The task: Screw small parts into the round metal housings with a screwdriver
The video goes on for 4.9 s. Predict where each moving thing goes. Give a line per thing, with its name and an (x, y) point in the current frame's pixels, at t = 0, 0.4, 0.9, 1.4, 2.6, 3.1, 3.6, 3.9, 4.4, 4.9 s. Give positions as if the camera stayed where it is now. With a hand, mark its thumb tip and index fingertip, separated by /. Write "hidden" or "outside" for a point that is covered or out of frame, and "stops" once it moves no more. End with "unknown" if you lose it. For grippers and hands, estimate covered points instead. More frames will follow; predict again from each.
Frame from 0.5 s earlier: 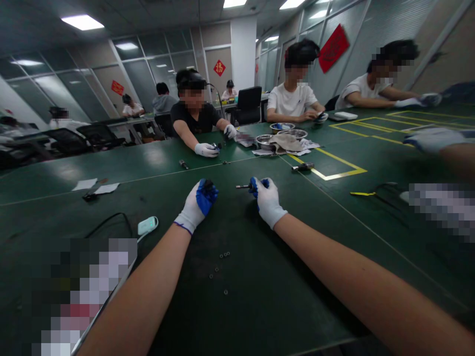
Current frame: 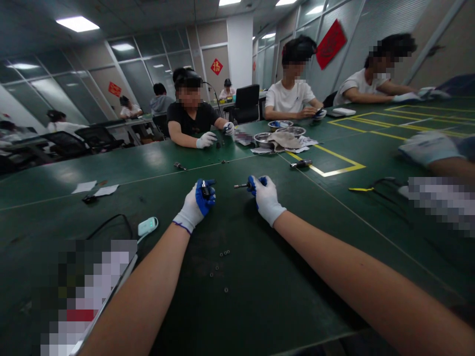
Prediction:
round metal housing with shaft: (252, 185) (250, 187) (247, 190) (250, 189) (265, 189) (287, 179) (266, 188) (255, 186) (260, 183) (255, 190)
small dark metal ring: (206, 190) (205, 183) (210, 162) (215, 140) (215, 140) (215, 140) hidden hidden hidden hidden
left hand: (205, 178)/(213, 182) (201, 173)/(204, 179) (206, 156)/(198, 153) (239, 168)/(238, 164) (224, 193)/(225, 190) unknown
right hand: (249, 174)/(254, 182) (244, 177)/(251, 186) (241, 183)/(244, 193) (245, 182)/(246, 190) (265, 180)/(266, 185) (273, 179)/(280, 177) (254, 191)/(258, 185) (245, 190)/(254, 175) (251, 183)/(252, 178) (246, 194)/(248, 190)

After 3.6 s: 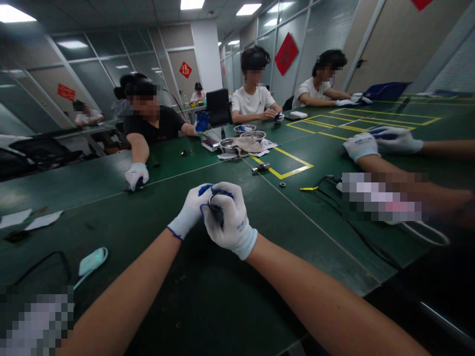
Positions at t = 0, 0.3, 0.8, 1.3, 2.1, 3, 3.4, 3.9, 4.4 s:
round metal housing with shaft: (216, 206) (211, 201) (219, 196) (217, 202) (214, 207) (211, 213) (210, 216) (206, 211) (210, 211)
left hand: (214, 188)/(214, 192) (205, 212)/(210, 203) (184, 211)/(187, 204) (175, 209)/(178, 201) (197, 219)/(201, 215) (203, 216)/(206, 211) (208, 218)/(206, 218) (206, 215)/(198, 205) (194, 215)/(197, 209)
right hand: (205, 210)/(206, 205) (201, 207)/(209, 190) (209, 197)/(213, 191) (209, 207)/(210, 203) (210, 214)/(208, 208) (208, 222)/(204, 215) (205, 224)/(202, 218) (205, 221)/(200, 215) (208, 218)/(205, 212)

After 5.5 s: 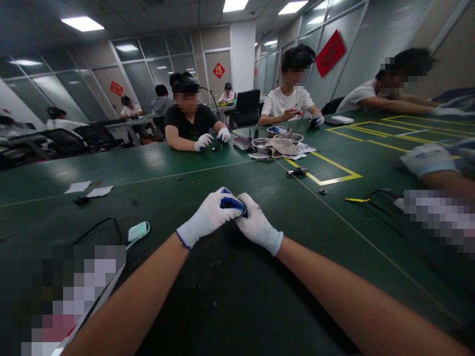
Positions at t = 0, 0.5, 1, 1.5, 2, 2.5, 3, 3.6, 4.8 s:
round metal housing with shaft: (243, 209) (243, 208) (243, 204) (242, 206) (242, 207) (244, 207) (243, 210) (240, 204) (226, 158)
left hand: (242, 212)/(242, 212) (244, 213)/(240, 210) (224, 200)/(228, 195) (223, 203)/(224, 201) (221, 202)/(222, 200) (241, 208)/(240, 206) (243, 213)/(240, 211) (240, 212)/(238, 197) (191, 190)/(185, 185)
right hand: (235, 214)/(236, 212) (235, 216)/(234, 211) (240, 213)/(237, 206) (238, 214)/(236, 208) (239, 216)/(235, 209) (237, 215)/(237, 211) (235, 217)/(235, 212) (233, 211)/(235, 184) unknown

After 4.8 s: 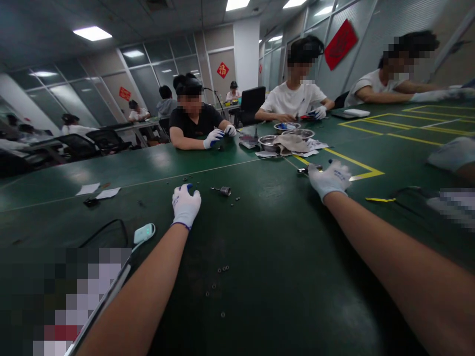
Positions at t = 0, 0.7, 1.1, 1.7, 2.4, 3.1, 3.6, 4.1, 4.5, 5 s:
round metal housing with shaft: (307, 171) hidden hidden (306, 171) (280, 182) (261, 191) (256, 192) (265, 201) (244, 210) (246, 205)
left hand: (196, 191)/(190, 186) (191, 168)/(182, 170) (213, 177)/(212, 172) (220, 195)/(222, 188) (212, 176)/(210, 172) (211, 200)/(213, 193) (213, 195)/(213, 192) unknown

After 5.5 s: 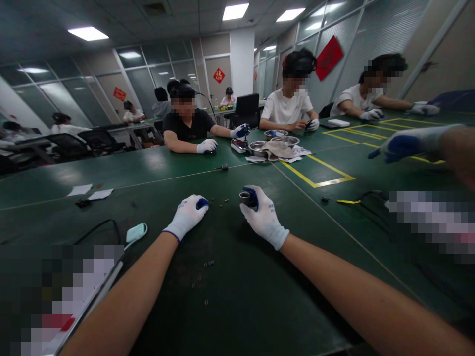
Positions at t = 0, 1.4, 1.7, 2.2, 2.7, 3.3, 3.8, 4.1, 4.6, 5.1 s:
round metal housing with shaft: (247, 198) (241, 209) (243, 211) (243, 211) (241, 205) (248, 204) (246, 206) (246, 209) (245, 214) (244, 217)
left hand: (206, 206)/(207, 202) (231, 204)/(233, 197) (241, 212)/(243, 210) (242, 213)/(240, 212) (230, 203)/(230, 198) (207, 207)/(205, 204) (220, 201)/(222, 200) (241, 211)/(244, 206) (242, 215)/(244, 217) (240, 220)/(242, 221)
right hand: (241, 204)/(242, 189) (237, 218)/(237, 213) (235, 218)/(238, 214) (235, 217)/(235, 212) (239, 211)/(237, 204) (241, 209)/(242, 204) (240, 211)/(241, 206) (238, 214)/(243, 212) (234, 219)/(239, 217) (233, 223)/(235, 219)

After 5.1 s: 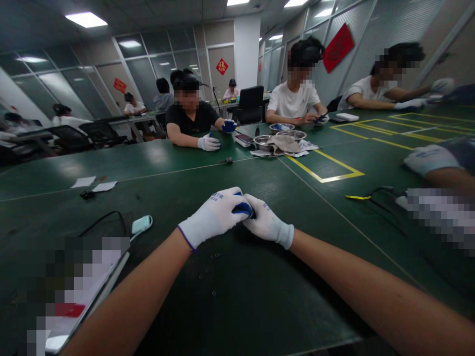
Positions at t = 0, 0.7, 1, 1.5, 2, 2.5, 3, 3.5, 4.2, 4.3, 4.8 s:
round metal housing with shaft: (250, 211) (247, 212) (246, 209) (249, 201) (250, 202) (252, 201) (252, 211) (249, 216) (245, 222) (245, 223) (246, 216)
left hand: (246, 213)/(248, 214) (234, 201)/(237, 193) (211, 199)/(214, 193) (210, 199)/(214, 195) (210, 198)/(211, 195) (232, 195)/(233, 190) (249, 217)/(251, 215) (249, 222)/(249, 223) (246, 226)/(246, 228) (243, 225)/(247, 229) (240, 217)/(247, 218)
right hand: (239, 217)/(240, 213) (240, 218)/(239, 214) (242, 217)/(242, 211) (235, 203)/(245, 200) (244, 190)/(247, 192) (237, 207)/(246, 205) (234, 218)/(237, 211) (230, 225)/(227, 211) (229, 234)/(223, 221) (229, 234)/(224, 224) (231, 227)/(229, 219)

